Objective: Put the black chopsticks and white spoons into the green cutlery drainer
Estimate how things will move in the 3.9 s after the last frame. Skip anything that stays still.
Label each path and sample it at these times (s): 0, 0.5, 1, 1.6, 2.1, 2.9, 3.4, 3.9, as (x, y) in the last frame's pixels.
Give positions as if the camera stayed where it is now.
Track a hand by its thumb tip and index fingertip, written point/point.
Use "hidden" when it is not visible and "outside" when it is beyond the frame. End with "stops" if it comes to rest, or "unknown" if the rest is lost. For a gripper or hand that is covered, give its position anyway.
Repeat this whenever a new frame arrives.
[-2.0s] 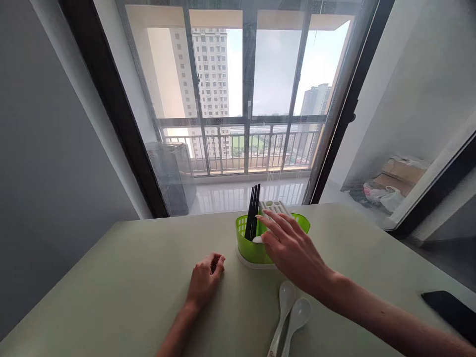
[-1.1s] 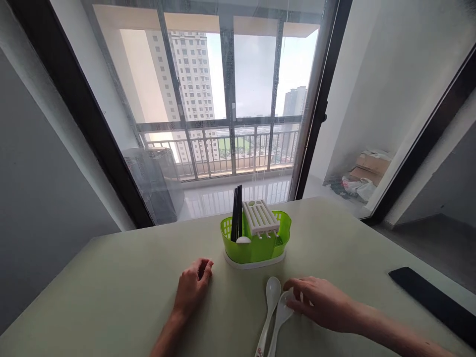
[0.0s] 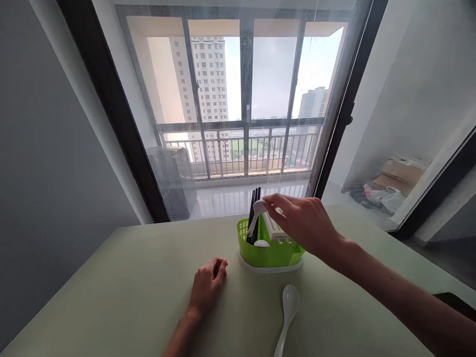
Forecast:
white spoon: (255, 217) (245, 234) (246, 235) (249, 239) stops
white spoon: (287, 317) (287, 317) (287, 317) (287, 317) (288, 323) (255, 210) (239, 219) hidden
right hand: (266, 206)/(265, 204) (256, 231)/(256, 242) (254, 244)/(248, 240) (309, 303)/(286, 294) (297, 300)/(289, 296) (264, 194)/(269, 198) (245, 218)/(244, 221) (225, 228)/(237, 230)

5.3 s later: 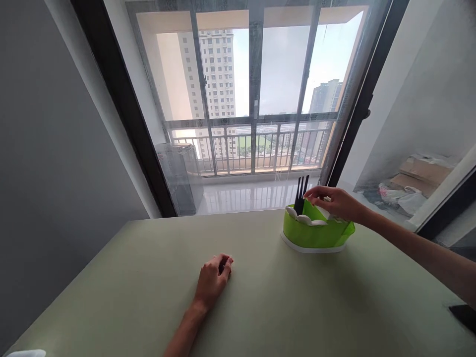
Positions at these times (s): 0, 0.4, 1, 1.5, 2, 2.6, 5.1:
green cutlery drainer: (317, 227) (326, 224) (328, 221) stops
right hand: (308, 199)/(304, 199) (319, 194)/(316, 193) (304, 272)/(298, 274) (302, 264)/(295, 265) (302, 264)/(296, 267) (302, 264)/(296, 267) (298, 261)/(293, 266)

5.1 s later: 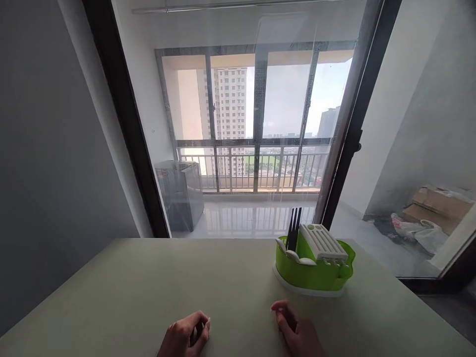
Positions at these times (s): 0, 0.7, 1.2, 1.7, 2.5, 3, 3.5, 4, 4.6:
green cutlery drainer: (314, 264) (314, 264) (311, 264) (290, 271) (251, 284) (243, 286) stops
bunch of black chopsticks: (293, 230) (293, 230) (293, 230) (293, 230) (293, 230) (293, 230) (224, 259) (218, 261) (190, 264)
right hand: (276, 311)/(272, 315) (319, 298)/(327, 287) (324, 300)/(335, 279) unknown

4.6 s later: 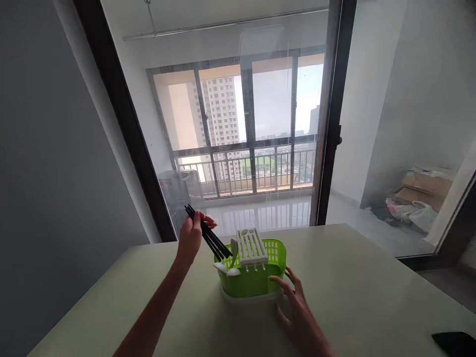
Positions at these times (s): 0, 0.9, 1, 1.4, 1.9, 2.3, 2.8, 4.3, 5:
bunch of black chopsticks: (208, 233) (138, 342) (137, 347) outside outside outside outside outside outside
left hand: (202, 208)/(204, 218) (171, 284)/(167, 300) unknown
right hand: (280, 304)/(271, 280) (287, 300)/(284, 288) (282, 306)/(278, 302) (274, 317)/(273, 324) stops

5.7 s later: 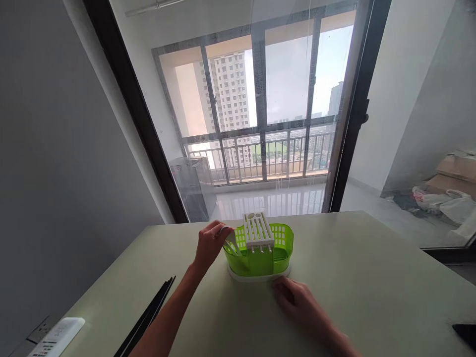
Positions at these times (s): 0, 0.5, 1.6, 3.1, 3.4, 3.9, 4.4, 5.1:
white spoon: (228, 244) (229, 231) (180, 258) (171, 341) (177, 342) (172, 344) (181, 308) (181, 308)
white spoon: hidden hidden hidden (162, 353) (169, 342) (165, 340) (175, 307) (175, 307)
white spoon: (234, 243) (235, 223) (190, 240) (190, 325) (189, 327) (185, 330) (190, 303) (190, 303)
left hand: (232, 227)/(231, 235) (228, 194)/(222, 209) (188, 208)/(185, 227) (207, 281)/(189, 298) (207, 284)/(193, 301) (205, 287)/(194, 295) (203, 275)/(197, 274) (282, 229)/(265, 204)

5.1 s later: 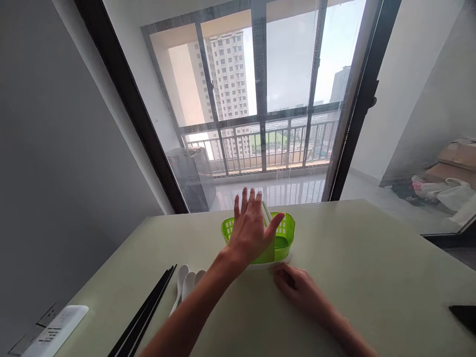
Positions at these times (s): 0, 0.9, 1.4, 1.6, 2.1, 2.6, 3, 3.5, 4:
green cutlery drainer: (260, 239) (232, 232) (203, 232) (197, 232) (187, 233) (184, 235) stops
left hand: (284, 217)/(266, 192) (240, 220)/(237, 199) (206, 215)/(206, 200) (199, 216)/(200, 201) (187, 217)/(189, 202) (183, 219)/(185, 203) (185, 225)/(188, 209) (242, 348)/(249, 315) outside/(244, 332)
right hand: (277, 276)/(277, 283) (278, 277)/(274, 282) (278, 277)/(275, 282) (278, 277)/(275, 282) (278, 277)/(275, 282) (277, 277)/(274, 283) (277, 277)/(274, 282) (277, 277)/(274, 281) (282, 285)/(279, 288)

